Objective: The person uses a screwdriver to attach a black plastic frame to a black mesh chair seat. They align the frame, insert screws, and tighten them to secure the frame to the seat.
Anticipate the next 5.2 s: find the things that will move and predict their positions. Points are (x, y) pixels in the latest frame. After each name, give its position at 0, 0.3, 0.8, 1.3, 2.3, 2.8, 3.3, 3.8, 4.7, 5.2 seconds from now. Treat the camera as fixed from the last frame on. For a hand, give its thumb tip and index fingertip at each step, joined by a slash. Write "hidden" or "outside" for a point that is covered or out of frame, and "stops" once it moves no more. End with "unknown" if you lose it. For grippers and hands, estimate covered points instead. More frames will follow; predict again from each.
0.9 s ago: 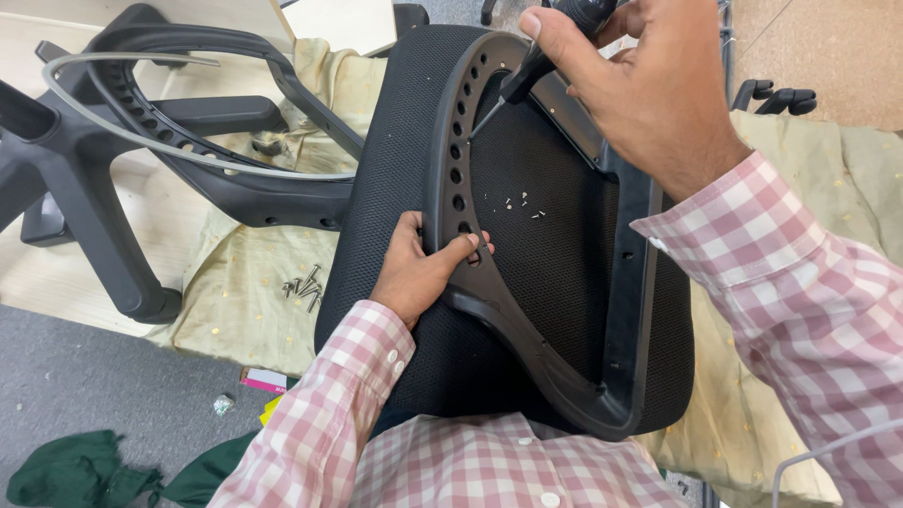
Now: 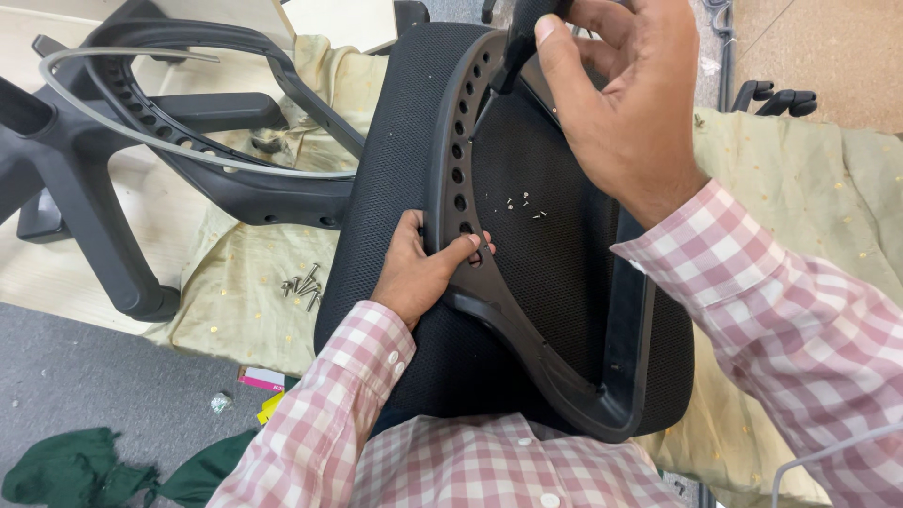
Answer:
black-handled screwdriver: (516, 52) (529, 60) (528, 49) (527, 57) (513, 65) (512, 68) (532, 65) (539, 70) (530, 64) (536, 49)
right hand: (546, 29)/outside (538, 22)/(560, 11) (557, 16)/outside (533, 12)/outside (532, 30)/(545, 3) (520, 30)/(536, 5) (538, 23)/(577, 3) (541, 7)/outside (544, 17)/(585, 8) (562, 20)/outside

